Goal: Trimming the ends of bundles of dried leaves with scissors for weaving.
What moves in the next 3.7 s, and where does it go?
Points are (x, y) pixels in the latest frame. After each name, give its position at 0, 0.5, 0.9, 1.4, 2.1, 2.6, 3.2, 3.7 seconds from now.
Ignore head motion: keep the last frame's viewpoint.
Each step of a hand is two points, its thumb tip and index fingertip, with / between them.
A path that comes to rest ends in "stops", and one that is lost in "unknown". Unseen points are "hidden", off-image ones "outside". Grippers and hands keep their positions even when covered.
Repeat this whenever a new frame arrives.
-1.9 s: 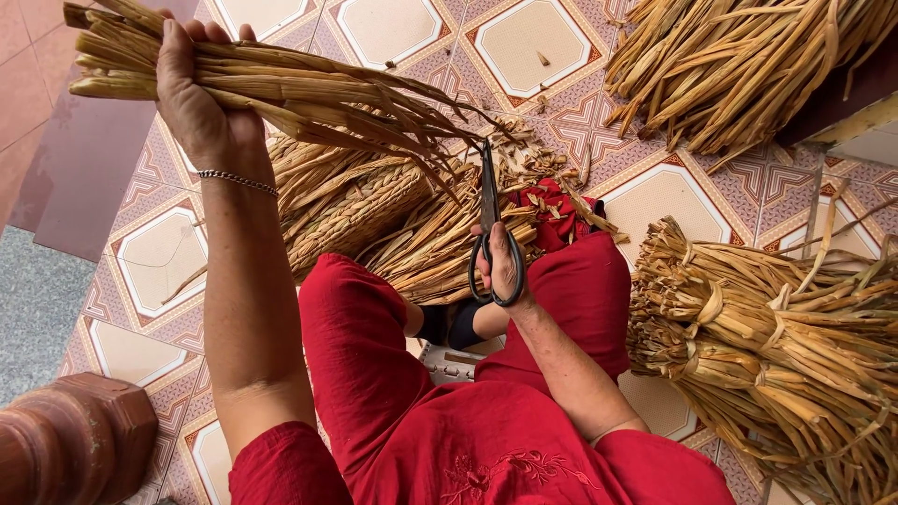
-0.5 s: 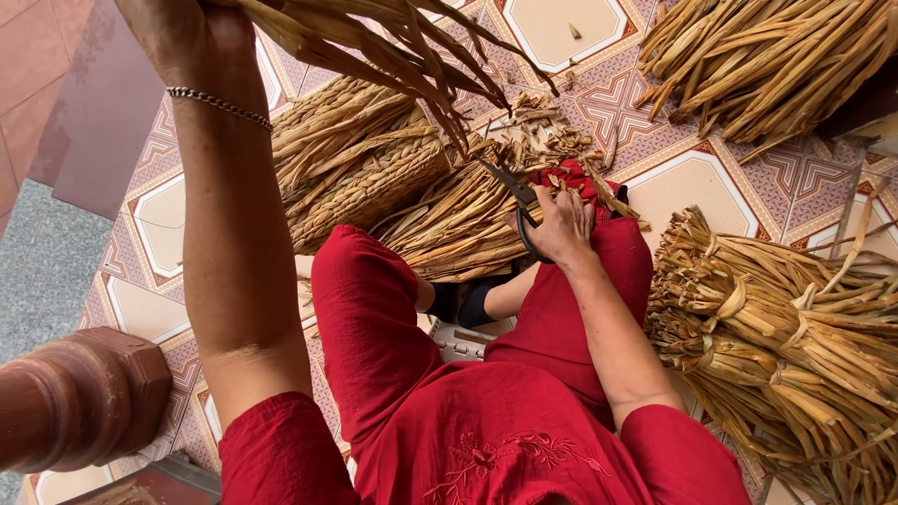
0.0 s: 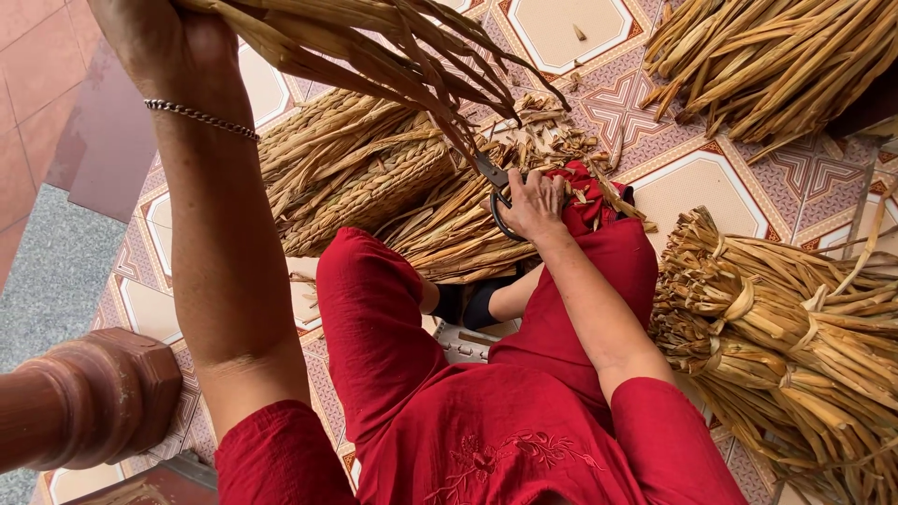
large black scissors: (498, 187) (544, 212) (551, 197) (540, 229) (544, 260) (502, 237) (495, 238) (502, 226)
thick bundle of dried leaves: hidden (228, 39) (239, 86) (243, 94) (265, 102) (279, 108) (290, 94) (294, 98)
right hand: (483, 204)/(514, 176) (535, 197)/(542, 226) (579, 196)/(528, 194) (577, 233)/(517, 224) (555, 278)/(527, 249) (524, 238)/(484, 228) (484, 260)/(498, 232) (491, 239)/(502, 212)

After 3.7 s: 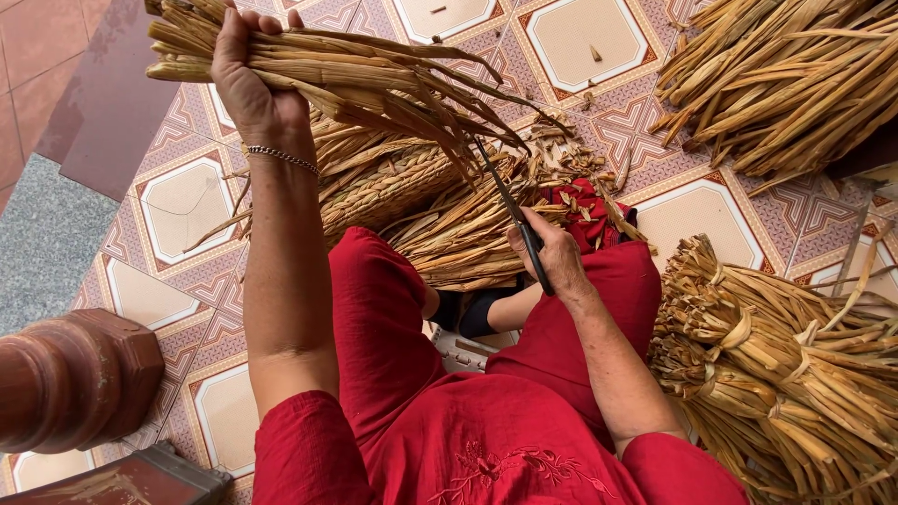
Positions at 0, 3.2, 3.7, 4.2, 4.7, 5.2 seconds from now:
large black scissors: (519, 220) (547, 219) (562, 214) (556, 224) (551, 219) (545, 220)
thick bundle of dried leaves: (330, 73) (341, 32) (297, 47) (326, 110) (343, 146) (343, 139)
left hand: (223, 14)/(239, 23) outside outside unknown
right hand: (508, 232)/(519, 207) (578, 211)/(528, 221) (579, 203)/(542, 216) (568, 206)/(539, 221) (563, 205)/(537, 221) (554, 208)/(529, 225)

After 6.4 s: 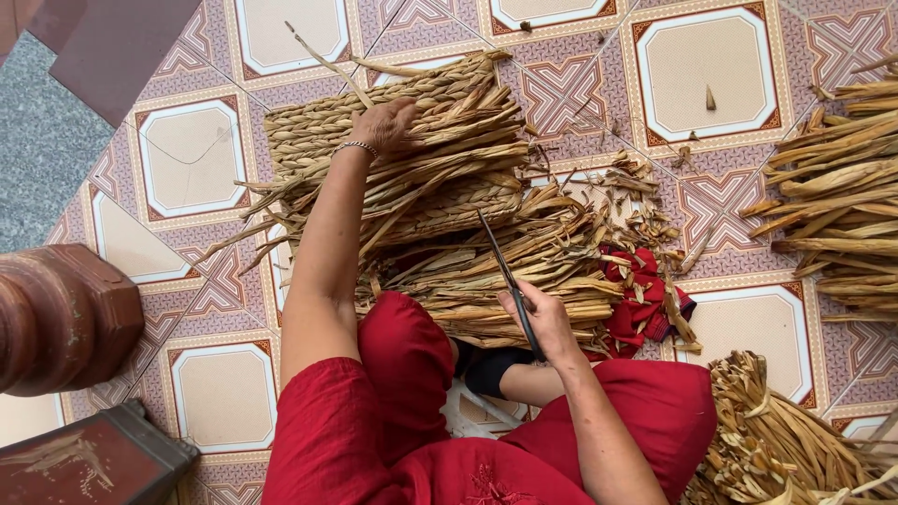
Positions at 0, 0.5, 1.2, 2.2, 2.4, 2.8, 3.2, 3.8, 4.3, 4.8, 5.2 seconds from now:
large black scissors: (512, 285) (480, 263) (494, 250) (624, 296) (681, 289) (724, 298) (718, 310) (613, 311) (605, 311) (603, 315) (634, 317)
thick bundle of dried leaves: (393, 166) (382, 167) (392, 164) (404, 155) (412, 171) (439, 179) stops
small bunch of dried leaves: hidden hidden hidden hidden hidden hidden (530, 236) (557, 233) (567, 248) (572, 255) (573, 254)
left hand: (424, 127)/(414, 100) (398, 137)/(393, 138) (398, 176)/(412, 135) (422, 193)/(420, 87) (464, 169)/(470, 106) (506, 253)/(510, 241) (514, 261)/(507, 245) (548, 270)/(531, 261) (551, 285)/(545, 286) (555, 292)/(556, 294) (559, 293)/(562, 289)
right hand: (502, 296)/(505, 287) (467, 270)/(478, 271) (479, 252)/(488, 257) (625, 302)/(612, 308) (691, 291)/(660, 286) (727, 301)/(698, 290) (714, 314)/(690, 299) (618, 321)/(597, 303) (609, 327)/(596, 298) (602, 326)/(583, 316) (622, 328)/(611, 311)

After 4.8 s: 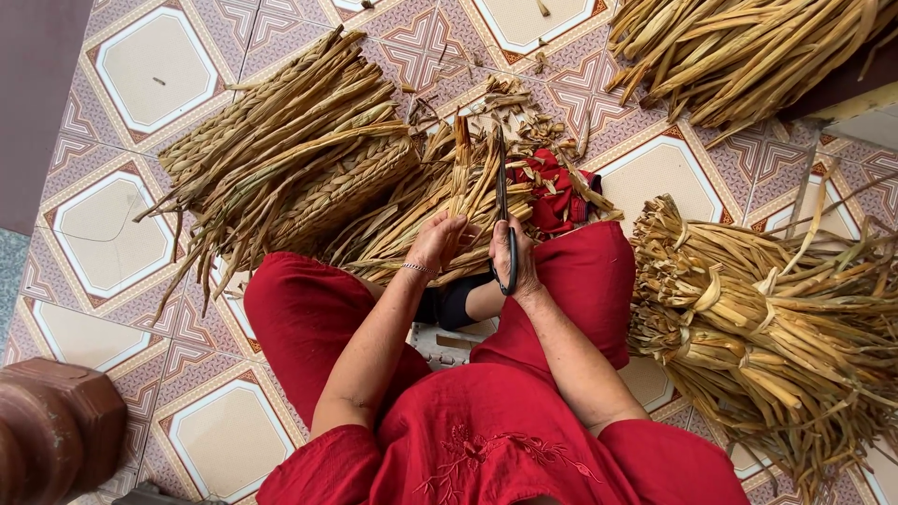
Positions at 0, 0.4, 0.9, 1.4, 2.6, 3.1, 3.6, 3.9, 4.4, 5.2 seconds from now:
large black scissors: (504, 215) (526, 203) (561, 177) (561, 172) (556, 165) (523, 192) (490, 222) (491, 225) (567, 199) (536, 200)
small bunch of dried leaves: (460, 180) (463, 179) (472, 208) (482, 211) (473, 201) (447, 195) (437, 196) (442, 192) (429, 162) (453, 164)
left hand: (462, 217)/(465, 219) (466, 217)/(470, 214) (469, 231)/(475, 226) (476, 241)/(484, 232) (472, 219)/(467, 198) (466, 208)/(466, 208) (458, 204)/(460, 202) (464, 204)/(465, 207) (441, 173)/(429, 166) (458, 182)/(461, 175)
right hand: (502, 221)/(493, 226) (517, 214)/(511, 209) (517, 200)/(540, 170) (516, 196)/(540, 167) (512, 198)/(535, 162) (504, 209)/(506, 191) (493, 235)/(484, 214) (488, 232)/(481, 224) (574, 193)/(544, 196) (545, 201)/(520, 202)

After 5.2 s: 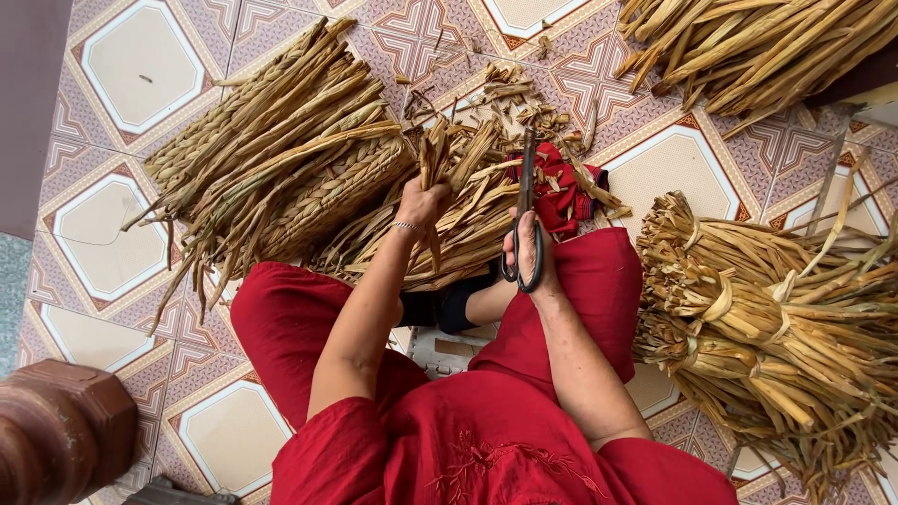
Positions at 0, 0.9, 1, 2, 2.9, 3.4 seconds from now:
large black scissors: (526, 210) (489, 228) (500, 216) (487, 184) (542, 177) (566, 152)
small bunch of dried leaves: (442, 168) (433, 187) (433, 193) (423, 223) (337, 203) (362, 188)
left hand: (448, 187)/(450, 180) (456, 202)/(453, 195) (456, 208)/(452, 199) (447, 222)/(449, 213) (347, 191)/(352, 195) (377, 183)/(379, 181)
right hand: (535, 213)/(511, 211) (486, 242)/(481, 220) (481, 231)/(486, 213) (461, 219)/(474, 181) (502, 190)/(518, 165) (523, 176)/(544, 143)

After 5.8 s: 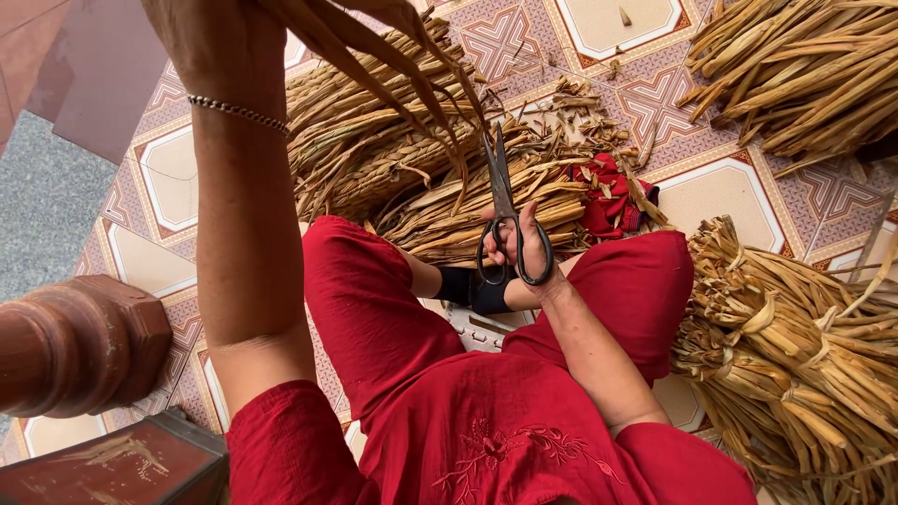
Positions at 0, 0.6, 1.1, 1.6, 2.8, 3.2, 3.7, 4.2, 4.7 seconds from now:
large black scissors: (507, 210) (527, 225) (501, 216) (571, 219) (557, 185) (694, 156) (732, 160) (610, 160) (585, 196)
small bunch of dried leaves: hidden (316, 44) (316, 58) (266, 152) (467, 176) (373, 202) (424, 205) (503, 182) (516, 178)
pale dried leaf strip: hidden hidden hidden hidden hidden (611, 162) (651, 179) hidden hidden
right hand: (536, 201)/(483, 215) (542, 222)/(506, 223) (525, 215)/(481, 221) (585, 210)/(545, 216) (519, 204)/(539, 181) (642, 159)/(673, 147) (696, 163)/(726, 154) (572, 179)/(591, 157) (578, 202)/(565, 195)

